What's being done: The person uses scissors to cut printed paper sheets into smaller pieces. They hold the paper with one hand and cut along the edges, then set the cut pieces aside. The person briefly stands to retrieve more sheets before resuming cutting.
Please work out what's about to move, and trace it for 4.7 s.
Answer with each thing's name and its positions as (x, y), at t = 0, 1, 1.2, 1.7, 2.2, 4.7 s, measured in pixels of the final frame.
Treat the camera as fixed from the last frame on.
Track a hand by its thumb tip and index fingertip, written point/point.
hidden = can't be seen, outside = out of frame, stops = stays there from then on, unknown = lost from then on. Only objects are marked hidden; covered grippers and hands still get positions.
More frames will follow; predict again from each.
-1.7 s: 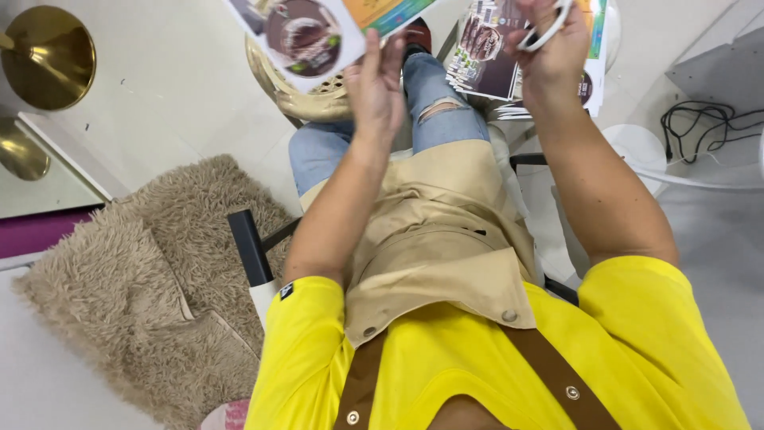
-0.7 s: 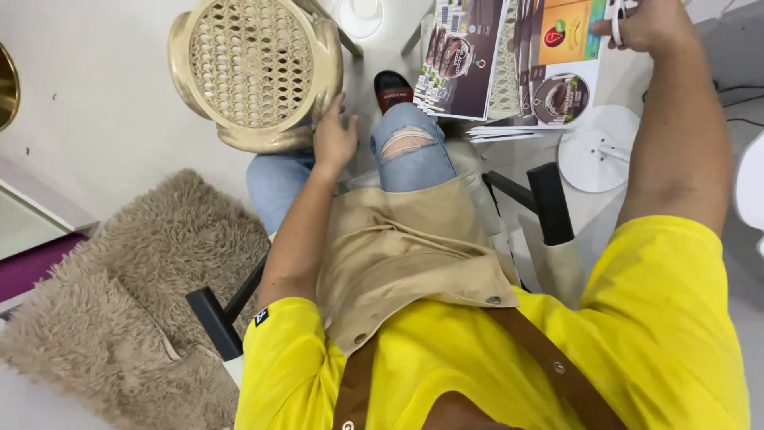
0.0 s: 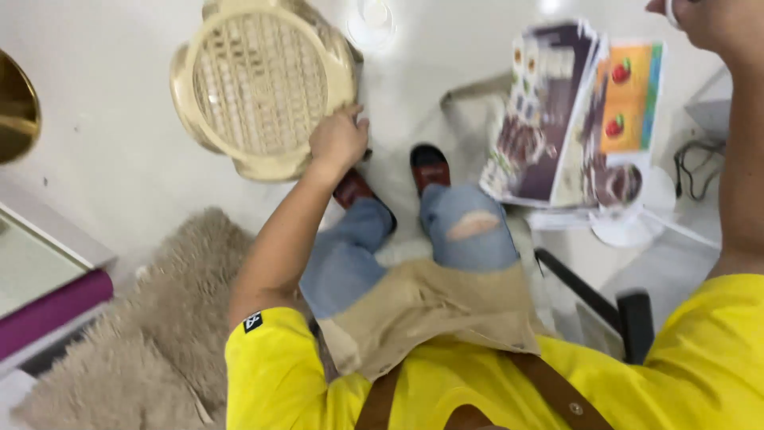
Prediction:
white-handled scissors: (671, 10) (640, 136) (701, 83) hidden outside hidden
beige plastic stool: (263, 86) (226, 37) stops
right hand: (650, 16)/(658, 5) (645, 113)/(640, 111) (717, 55)/(673, 81) unknown

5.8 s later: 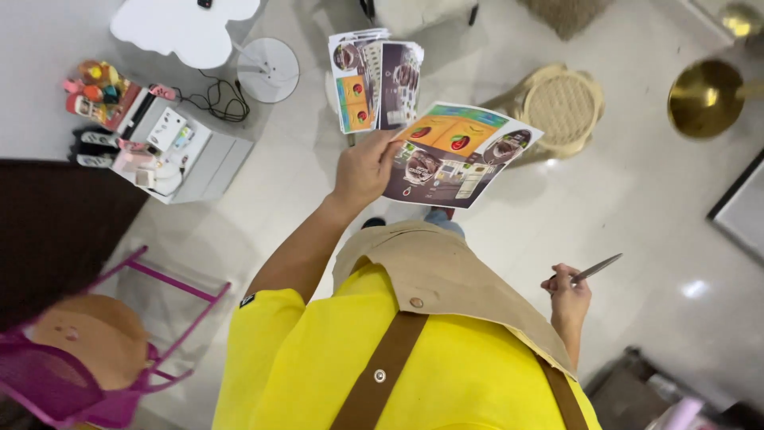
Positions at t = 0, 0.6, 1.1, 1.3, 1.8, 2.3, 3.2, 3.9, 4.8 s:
white-handled scissors: (585, 274) (551, 207) (486, 108) (461, 124) (390, 205) (409, 238) hidden (486, 172) (491, 184)
full printed label sheet: (460, 153) (432, 178) (444, 164) (443, 184) (391, 266) (408, 283) (536, 287) (467, 311) (461, 246)
beige plastic stool: (559, 110) (559, 110) (559, 110) (559, 110) (559, 110) (559, 110) (559, 110) (460, 319) (465, 262)
left hand: (403, 145)/(404, 139) (384, 158)/(387, 152) (416, 181)/(417, 171) (427, 217)/(417, 209) (433, 263)/(422, 262) (437, 252)/(442, 250) (535, 276)/(526, 274) (453, 297)/(453, 288) (467, 233)/(468, 228)
right hand: (563, 265)/(558, 267) (521, 206)/(530, 192) (482, 117)/(480, 110) (460, 137)/(454, 130) (400, 221)/(393, 217) (414, 249)/(409, 249) unknown

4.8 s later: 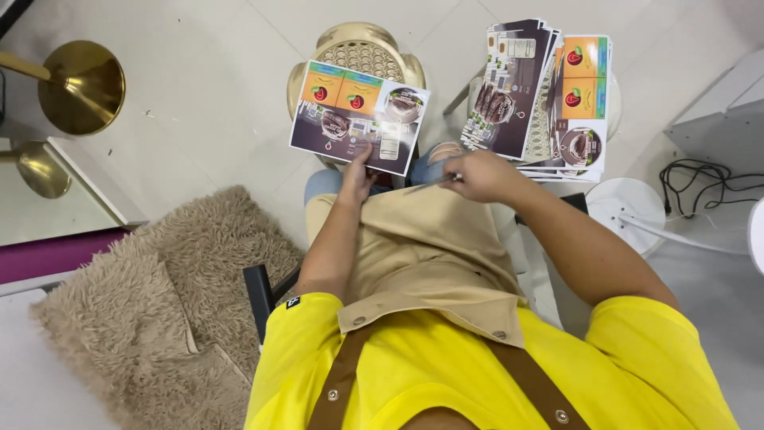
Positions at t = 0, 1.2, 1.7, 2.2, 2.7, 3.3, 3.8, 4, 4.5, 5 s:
white-handled scissors: (442, 180) (479, 111) (398, 153) (392, 181) (398, 178) (398, 180) (398, 177) (398, 177) (406, 191) (406, 194)
full printed label sheet: (359, 117) (240, 97) (227, 114) (214, 133) (216, 135) (216, 132) (213, 132) (215, 132) (236, 137) (244, 141)
beige plastic stool: (356, 67) (357, 166) (357, 166) hidden hidden hidden hidden hidden hidden hidden
left hand: (374, 134)/(372, 149) (344, 121)/(332, 108) (327, 145)/(335, 154) (319, 158)/(314, 155) (319, 163)/(315, 161) (319, 165)/(314, 160) (316, 165)/(320, 164) (313, 164)/(320, 163) (334, 180)/(342, 185) (338, 184)/(344, 187)
right hand: (445, 186)/(449, 183) (466, 132)/(464, 129) (393, 171)/(378, 168) (387, 214)/(375, 190) (385, 210)/(384, 194) (384, 209)/(384, 194) (388, 205)/(386, 188) (389, 206)/(387, 190) (386, 202)/(388, 195) (386, 200)/(390, 195)

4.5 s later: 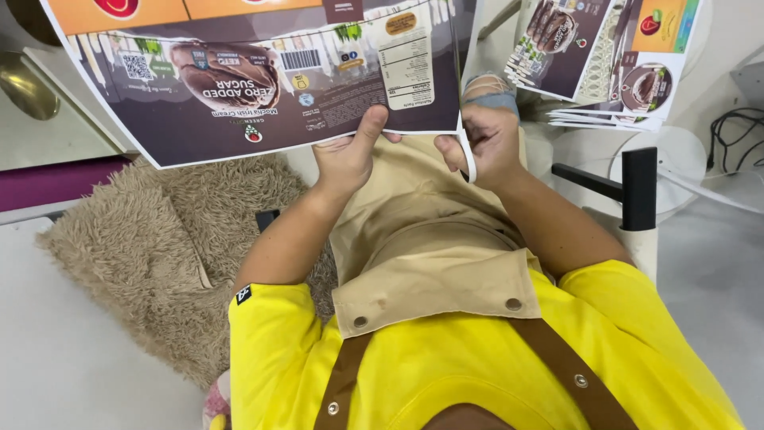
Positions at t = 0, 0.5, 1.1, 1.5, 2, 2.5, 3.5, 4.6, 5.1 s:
white-handled scissors: (461, 125) (461, 129) (459, 130) (460, 128) (455, 144) (450, 124) (472, 121) (474, 118) (472, 113)
full printed label sheet: (263, 42) (272, 49) (274, 49) (276, 49) (296, 24) (412, 28) (445, 43) (450, 50) (450, 49)
left hand: (383, 106)/(391, 114) (385, 112)/(392, 117) (384, 112)/(393, 118) (388, 114)/(396, 121) (356, 107)/(343, 81) (342, 34)/outside (358, 52)/(290, 1) stops
right hand: (435, 138)/(437, 130) (437, 135)/(441, 130) (436, 135)/(439, 129) (439, 140)/(442, 128) (440, 182)/(426, 155) (441, 160)/(422, 142) (453, 155)/(437, 123) (457, 159)/(447, 130) (450, 151)/(446, 129)

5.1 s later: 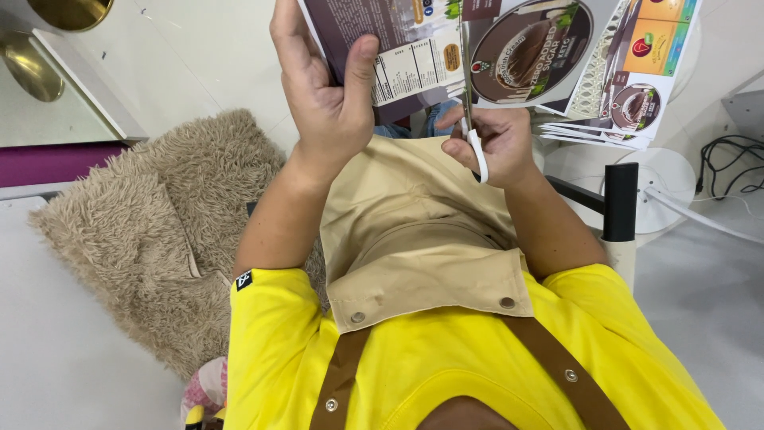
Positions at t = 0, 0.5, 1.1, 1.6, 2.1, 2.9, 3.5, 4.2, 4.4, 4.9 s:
white-handled scissors: (468, 110) (466, 106) (464, 104) (474, 122) (474, 95) (497, 121) (493, 133) (487, 143) (487, 142) (480, 151)
full printed label sheet: (448, 42) (446, 40) (441, 34) (441, 31) (449, 34) (475, 40) (472, 39) (472, 38) (472, 38) (467, 28)
left hand: (363, 40)/outside (362, 38)/outside (361, 41)/outside (361, 73)/(324, 44) (374, 39)/(362, 14) (409, 77)/(394, 44) (409, 74)/(395, 42) (410, 76)/(397, 51) (409, 76)/(395, 50) (387, 40)/outside
right hand: (444, 145)/(442, 125) (440, 139)/(439, 125) (436, 138)/(436, 124) (460, 173)/(439, 136) (463, 132)/(452, 129) (459, 135)/(454, 102) (457, 139)/(455, 102) (443, 129)/(453, 94) (448, 134)/(453, 95) (434, 144)/(453, 127)

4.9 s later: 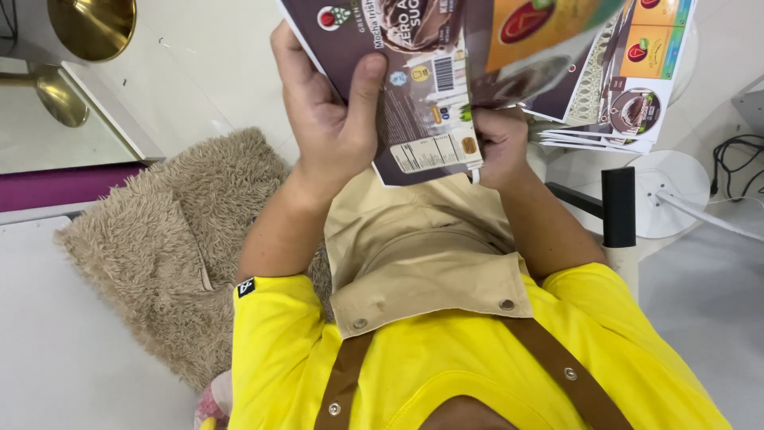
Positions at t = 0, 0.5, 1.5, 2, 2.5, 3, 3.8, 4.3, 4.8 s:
full printed label sheet: (448, 48) (464, 66) (459, 66) (456, 64) (472, 78) (472, 77) (474, 64) (459, 46) (451, 93)
left hand: (373, 63)/(327, 16) (401, 94)/(364, 53) (399, 95)/(363, 58) (398, 95)/(364, 57) (420, 113)/(393, 83) (420, 113)/(392, 76) (420, 108)/(396, 65) (417, 85)/(281, 35) (418, 36)/outside
right hand: (430, 156)/(448, 139) (440, 135)/(442, 122) (440, 128)/(442, 117) (442, 124)/(443, 106) (444, 113)/(451, 116) (445, 109)/(447, 105) (432, 109)/(445, 95) (426, 119)/(438, 97) (424, 153)/(434, 138)

